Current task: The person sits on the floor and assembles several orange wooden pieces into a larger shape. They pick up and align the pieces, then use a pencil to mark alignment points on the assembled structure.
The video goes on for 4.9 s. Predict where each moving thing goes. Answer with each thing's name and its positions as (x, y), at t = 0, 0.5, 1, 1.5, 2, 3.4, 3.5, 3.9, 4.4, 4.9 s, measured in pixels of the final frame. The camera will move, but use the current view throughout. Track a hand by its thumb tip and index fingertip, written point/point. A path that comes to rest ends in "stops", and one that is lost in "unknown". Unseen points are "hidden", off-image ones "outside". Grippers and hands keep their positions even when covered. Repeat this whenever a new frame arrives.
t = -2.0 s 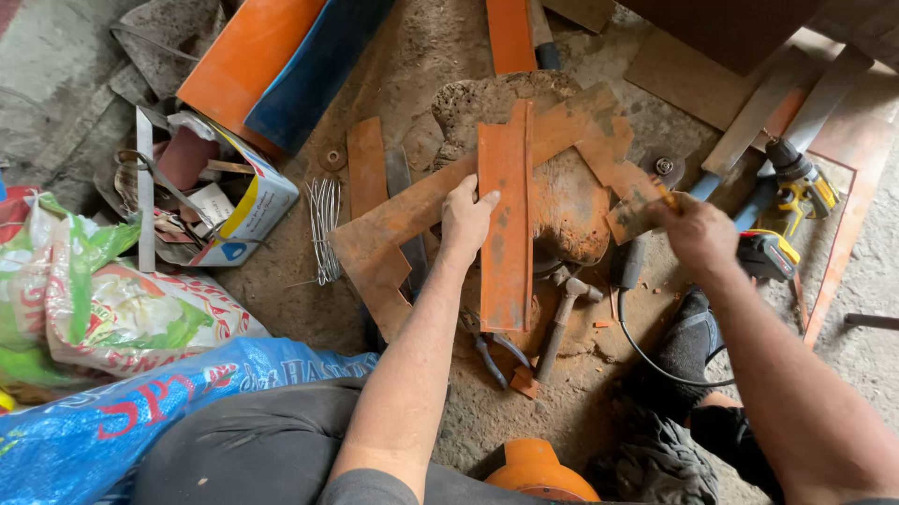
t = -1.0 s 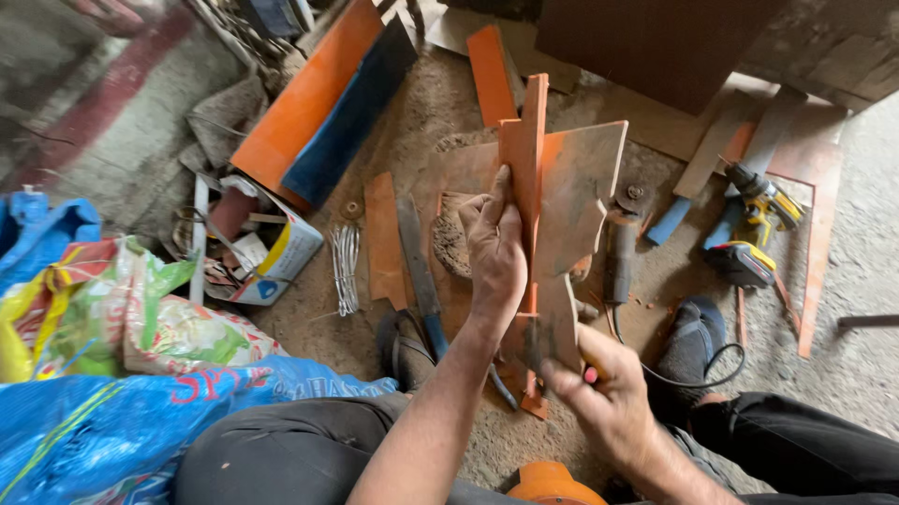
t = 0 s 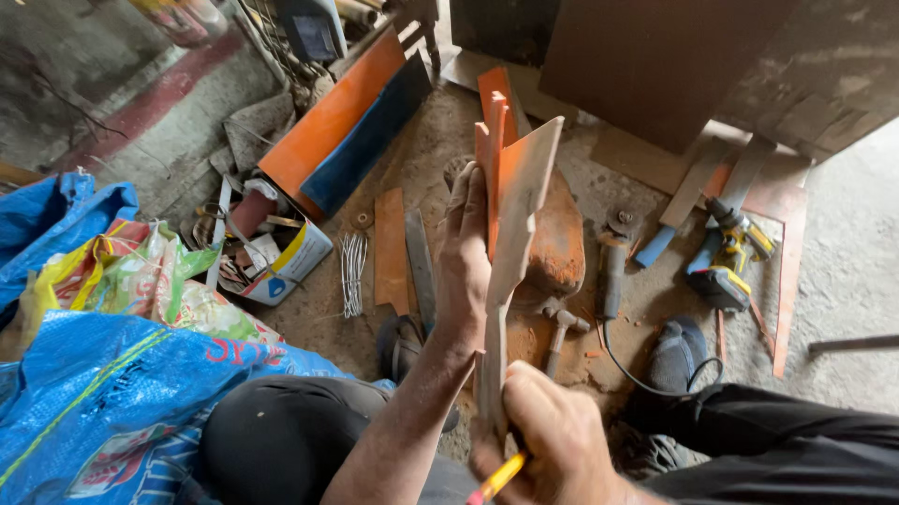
orange rectangular strip with notched end: (494, 189) (462, 227) (501, 275) (510, 282) (499, 296) (486, 213) stops
large orange C-shaped cut-out sheet: (517, 224) (468, 166) (528, 219) (546, 240) (553, 246) (535, 275) (535, 270) (533, 262) (532, 266) (533, 269)
yellow pencil: (500, 478) (562, 348) (585, 215) (582, 228) (592, 236) (567, 292) (568, 288) (565, 279) (567, 286) (567, 291)
left hand: (518, 216)/(476, 165) (453, 196)/(448, 199) (476, 214)/(472, 212) (506, 241)/(509, 223) (518, 262)/(499, 245) (523, 228)/(504, 203) (525, 229)/(504, 203) (522, 229)/(508, 203) (520, 228)/(504, 201) (520, 227)/(495, 191)
right hand: (487, 426)/(507, 419) (558, 299)/(532, 265) (567, 224)/(565, 212) (573, 241)/(573, 227) (584, 244)/(585, 235) (549, 280)/(546, 280) (551, 276)/(547, 277) (549, 267)/(545, 268) (549, 276)/(545, 277) (549, 278)/(546, 279)

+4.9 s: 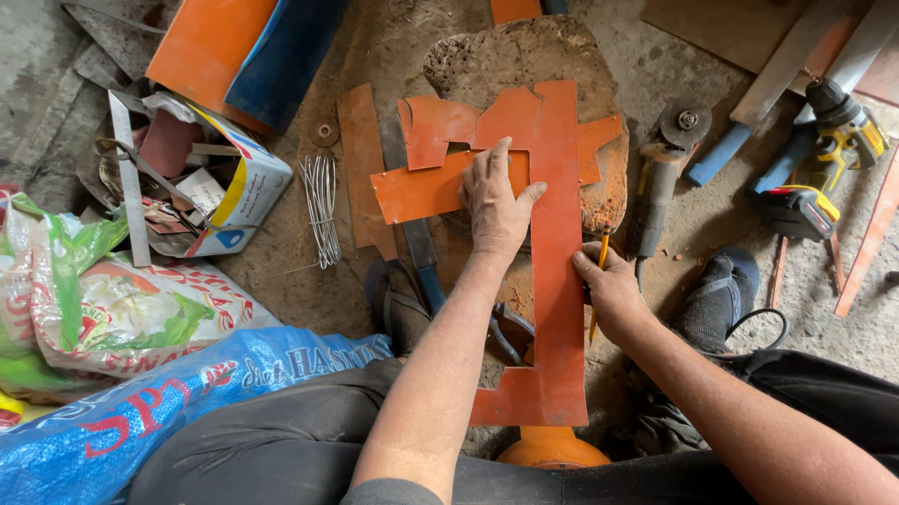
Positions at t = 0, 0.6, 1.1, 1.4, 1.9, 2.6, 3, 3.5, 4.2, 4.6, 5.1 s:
yellow pencil: (600, 269) (604, 250) stops
left hand: (541, 187)/(505, 135) (539, 189)/(502, 132) (546, 189)/(528, 146) (546, 188)/(521, 142) (545, 189)/(524, 142) (543, 185)/(524, 137) (545, 182)/(530, 142) (545, 181)/(529, 142) (545, 183)/(530, 144) (537, 192)/(514, 133) (535, 194)/(515, 135)

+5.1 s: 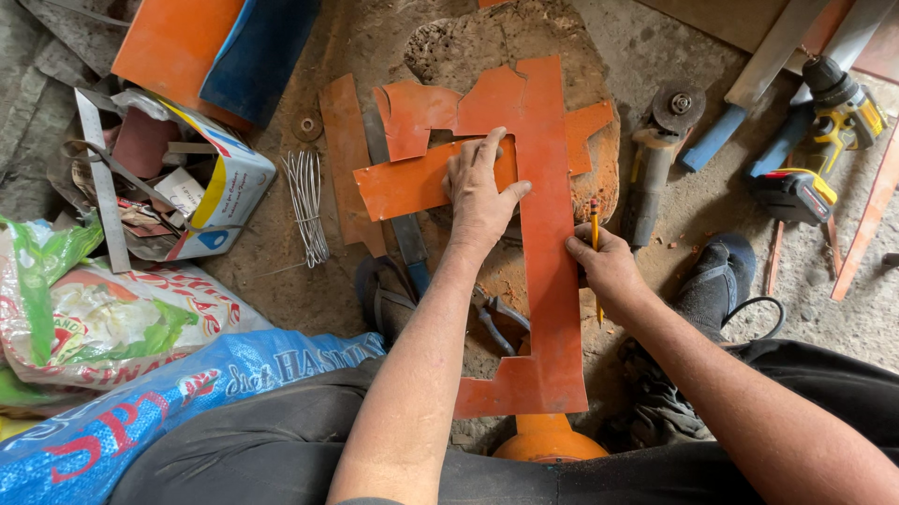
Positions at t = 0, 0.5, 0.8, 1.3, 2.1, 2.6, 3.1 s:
large orange C-shaped cut-out sheet: (548, 230) (547, 233) (547, 234) (547, 232) (536, 212) (541, 220) (540, 228)
left hand: (527, 191)/(505, 129) (529, 190)/(513, 139) (532, 188)/(511, 141) (532, 187)/(512, 138) (528, 181)/(509, 128) (529, 184)/(487, 114) (530, 184)/(496, 114)

